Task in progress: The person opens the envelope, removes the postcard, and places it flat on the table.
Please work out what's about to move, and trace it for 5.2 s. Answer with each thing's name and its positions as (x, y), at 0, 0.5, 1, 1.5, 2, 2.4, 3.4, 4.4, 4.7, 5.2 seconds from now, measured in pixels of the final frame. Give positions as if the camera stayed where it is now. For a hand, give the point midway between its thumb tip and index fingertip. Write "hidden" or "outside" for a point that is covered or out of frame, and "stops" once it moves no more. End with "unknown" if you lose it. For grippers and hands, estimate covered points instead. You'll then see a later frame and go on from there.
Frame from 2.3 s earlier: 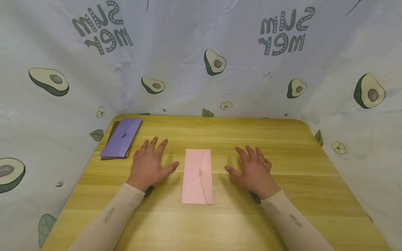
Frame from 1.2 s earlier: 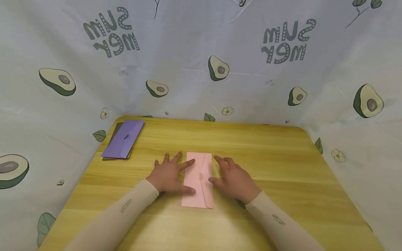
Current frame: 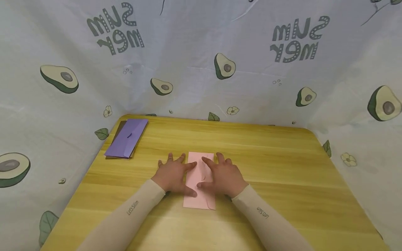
pink envelope: (200, 179) (199, 179) (199, 179) (199, 178) (204, 172) (205, 172) (207, 173) stops
left hand: (204, 179) (203, 179) (203, 178) (203, 177) (208, 172) (209, 172) (208, 172) (208, 172) (209, 172) (214, 164)
right hand: (208, 172) (207, 176) (208, 175) (210, 173) (216, 165) (218, 164) (231, 167) (233, 171) stops

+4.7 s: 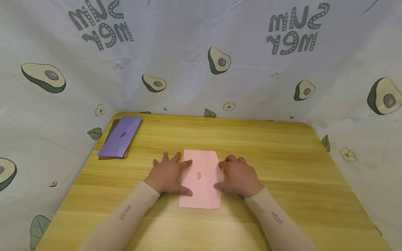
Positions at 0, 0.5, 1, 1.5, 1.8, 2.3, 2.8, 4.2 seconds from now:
left hand: (199, 178) (205, 169) (220, 172) (217, 171) stops

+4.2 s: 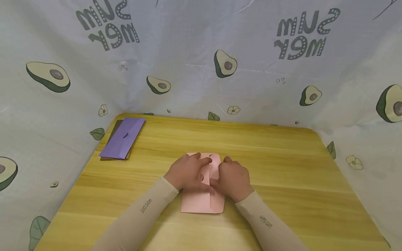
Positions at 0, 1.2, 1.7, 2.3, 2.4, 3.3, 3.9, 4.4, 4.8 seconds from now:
pink envelope: (202, 183) (203, 183) (203, 183) (203, 184) (203, 184) (203, 183) (198, 179) (190, 174) (182, 171)
white postcard with red characters: hidden hidden (214, 174) (216, 174) (217, 175) (216, 174) (218, 168) (219, 162) (222, 163)
left hand: (220, 176) (221, 176) (221, 177) (221, 177) (221, 177) (221, 177) (215, 172) (206, 168) (197, 166)
right hand: (226, 182) (227, 182) (227, 180) (232, 177) (232, 177) (233, 172) (236, 168) (237, 165) (241, 168)

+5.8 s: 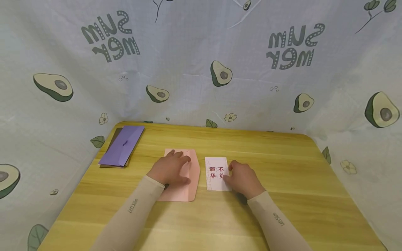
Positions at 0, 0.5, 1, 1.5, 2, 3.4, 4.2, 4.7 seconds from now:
pink envelope: (179, 175) (179, 176) (179, 176) (170, 175) (158, 165) (150, 137) (150, 137) (148, 140)
white postcard with red characters: (217, 174) (217, 173) (216, 173) (212, 172) (198, 168) (178, 147) stops
left hand: (197, 171) (198, 181) (198, 190) (192, 188) (182, 176) (169, 155) stops
right hand: (235, 174) (229, 180) (227, 181) (222, 181) (208, 175) (187, 153) (186, 152) (191, 155)

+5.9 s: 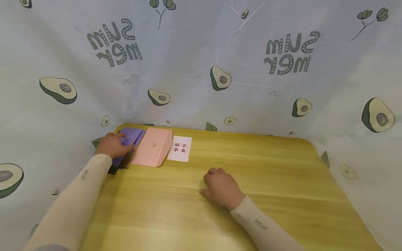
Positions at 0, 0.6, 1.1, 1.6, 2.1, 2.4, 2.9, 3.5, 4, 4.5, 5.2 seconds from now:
purple envelope: (124, 144) (125, 144) (124, 145) (123, 145) (126, 141) (146, 160) (167, 188) (168, 193) (174, 199) (175, 203) (175, 204)
left hand: (135, 141) (132, 145) (132, 145) (130, 142) (134, 136) (157, 152) (181, 181) (184, 190) (188, 194) (187, 203) (185, 202)
right hand: (211, 188) (211, 189) (210, 189) (210, 189) (210, 188) (208, 180) (205, 176) (200, 192) stops

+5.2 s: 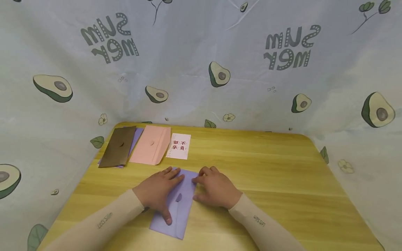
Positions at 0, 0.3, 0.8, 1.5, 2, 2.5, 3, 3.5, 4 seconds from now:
right hand: (200, 191) (198, 189) (188, 194) (187, 200) (189, 201) (190, 200) (191, 199) (201, 195) (207, 205)

